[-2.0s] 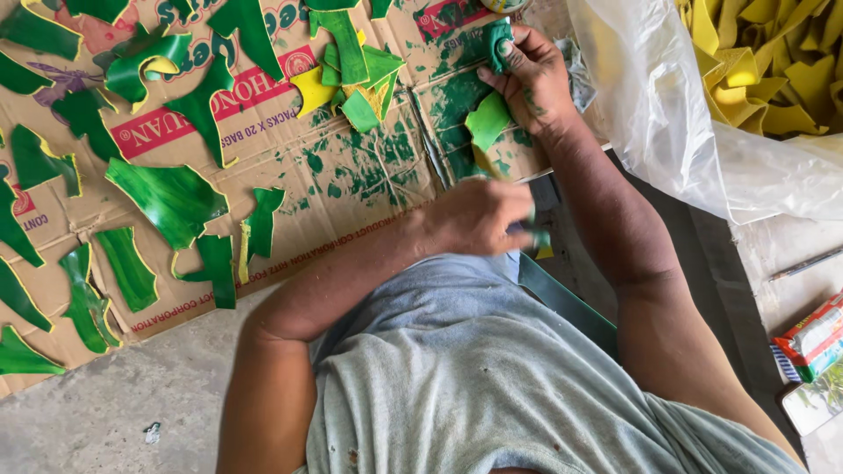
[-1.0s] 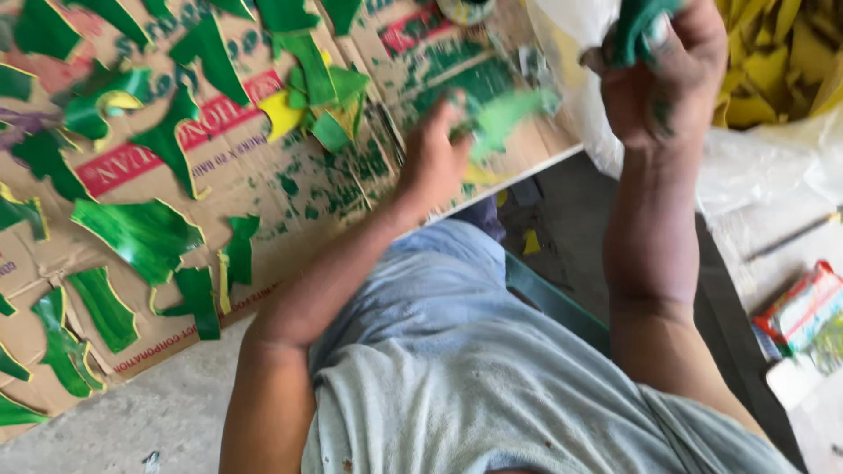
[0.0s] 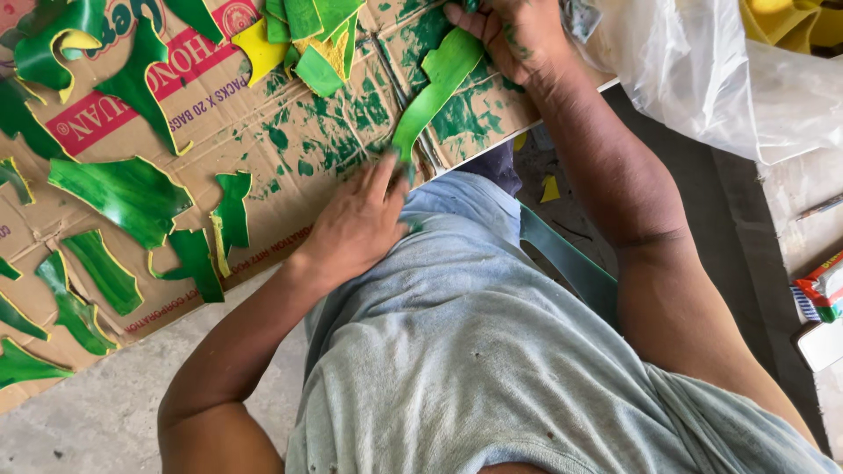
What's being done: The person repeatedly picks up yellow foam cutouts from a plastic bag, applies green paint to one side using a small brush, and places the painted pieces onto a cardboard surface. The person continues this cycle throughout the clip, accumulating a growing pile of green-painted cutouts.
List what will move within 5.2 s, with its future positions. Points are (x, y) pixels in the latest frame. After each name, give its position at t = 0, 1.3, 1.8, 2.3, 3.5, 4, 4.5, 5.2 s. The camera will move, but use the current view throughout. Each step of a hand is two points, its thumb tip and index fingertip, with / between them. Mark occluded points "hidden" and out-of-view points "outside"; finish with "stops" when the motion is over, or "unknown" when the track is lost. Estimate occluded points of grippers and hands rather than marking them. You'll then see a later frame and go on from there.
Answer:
green paint-soaked rag: hidden hidden hidden outside hidden (459, 9) (441, 100) (468, 155)
long curved green foam cutout: (435, 92) (434, 58) (432, 62) (448, 65) (446, 66) (457, 61) (464, 44) (464, 54)
left hand: (415, 226)/(405, 175) (428, 120)/(435, 81) (429, 117)/(436, 95) (443, 117)/(436, 93) (438, 145)/(428, 101) (453, 144)/(439, 75) (447, 147)/(430, 68) (436, 173)/(437, 87)

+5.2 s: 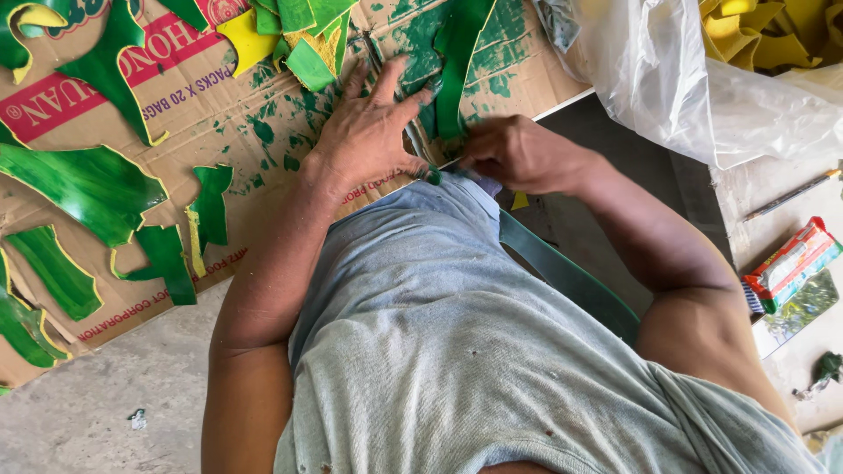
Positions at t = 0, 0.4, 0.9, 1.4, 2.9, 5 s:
green paint-soaked rag: (461, 161) (512, 8) outside outside (515, 148) (502, 138)
left hand: (427, 178)/(429, 91) (431, 141)/(425, 86) (433, 150)/(427, 85) (432, 151)/(426, 86) (472, 23)/outside unknown
right hand: (474, 177)/(463, 167) (506, 39)/(506, 23) unknown

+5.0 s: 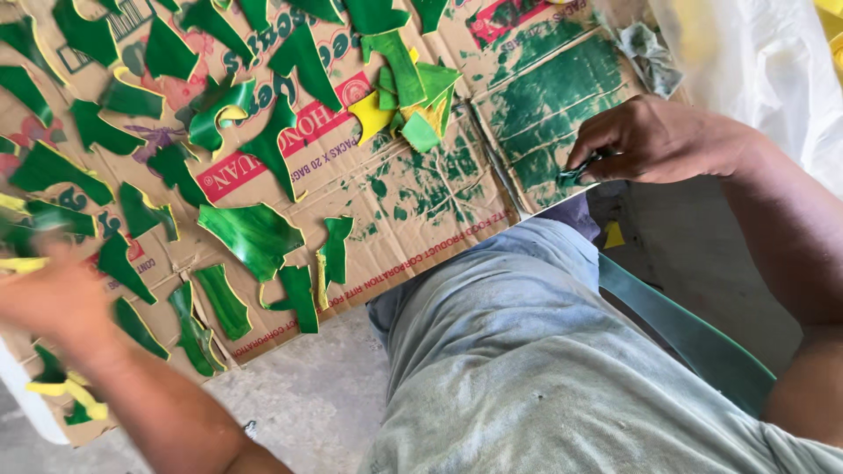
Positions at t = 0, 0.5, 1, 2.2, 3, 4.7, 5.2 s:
green paint-soaked rag: (574, 172) (564, 177) (587, 160) hidden (535, 38) hidden hidden
T-shaped green foam cutout: (399, 66) (357, 96) (344, 108) hidden (528, 89) (497, 84) (495, 83)
right hand: (584, 177)/(574, 167) (573, 183)/(557, 172) (601, 160)/(584, 149) unknown

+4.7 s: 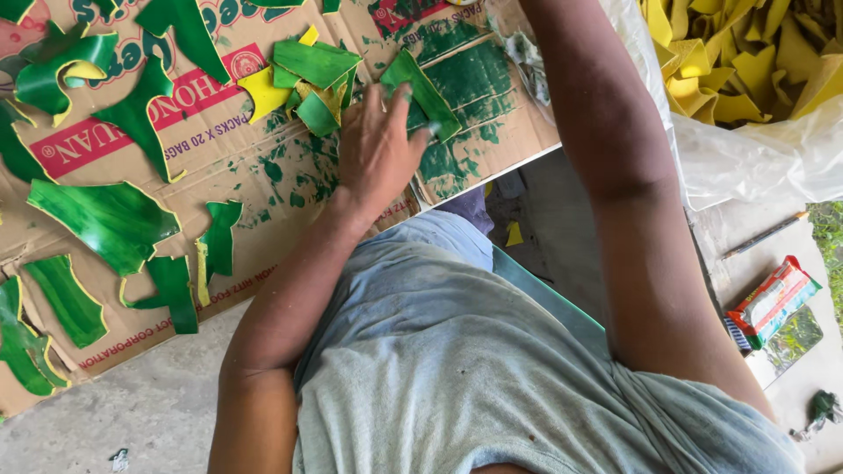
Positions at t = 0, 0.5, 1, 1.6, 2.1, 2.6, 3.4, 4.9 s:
green paint-soaked rag: hidden hidden (431, 38) (439, 162) (398, 90) (424, 58) (427, 87) (507, 124)
T-shaped green foam cutout: (421, 92) (420, 90) (420, 90) (427, 107) (435, 127) (434, 110) (431, 120) hidden
left hand: (428, 135)/(406, 89) (430, 151)/(427, 107) (393, 101)/(385, 74) (387, 102)/(395, 86) (391, 106)/(378, 41) (393, 103)/(383, 55) (380, 94)/(391, 86) outside

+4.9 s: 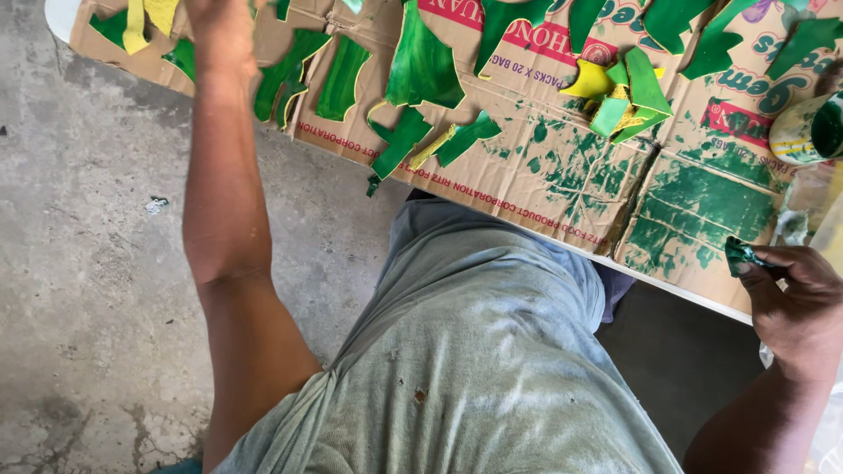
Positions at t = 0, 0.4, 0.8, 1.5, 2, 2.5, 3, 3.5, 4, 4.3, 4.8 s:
green paint-soaked rag: (742, 255) (758, 265) (745, 264) outside outside outside outside outside outside outside outside
wedge-shaped green foam cutout: (644, 82) (644, 82) (644, 82) (734, 133) (824, 251) (791, 253) (771, 253) (774, 274) (747, 247) (750, 237) (748, 232)
left hand: outside (299, 24)/outside (560, 95)/(578, 68) (709, 136)/(728, 110) (790, 278)/(824, 255) (768, 278)/(791, 261) (777, 252)/(776, 258) (737, 292)/(772, 288) (708, 260)/(746, 256) (707, 253)/(746, 254) (707, 254)/(737, 252)
right hand: (742, 267)/(755, 265) (755, 267)/(763, 263) (748, 277)/(760, 263) outside outside outside outside outside outside outside outside

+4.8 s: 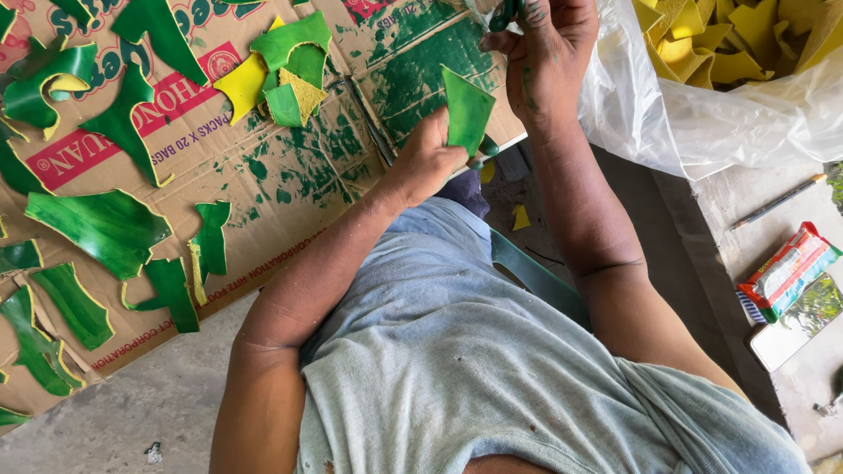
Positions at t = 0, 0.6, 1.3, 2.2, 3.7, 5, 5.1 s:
green paint-soaked rag: (504, 13) (506, 8) outside (549, 76) (460, 1) (402, 106) (404, 126)
wedge-shaped green foam cutout: (465, 109) (460, 96) (474, 98) (436, 80) (428, 70) (407, 68) (416, 68)
left hand: (464, 146)/(481, 124) (462, 127)/(479, 111) (467, 111)/(462, 117) (426, 120)/(433, 101) (417, 129)/(422, 124) (391, 134)/(367, 70) (386, 132)/(367, 71)
right hand: (538, 1)/outside (526, 1)/outside outside (547, 92)/(550, 81) (466, 12)/(464, 1) (411, 107)/(402, 94) (418, 136)/(410, 123)

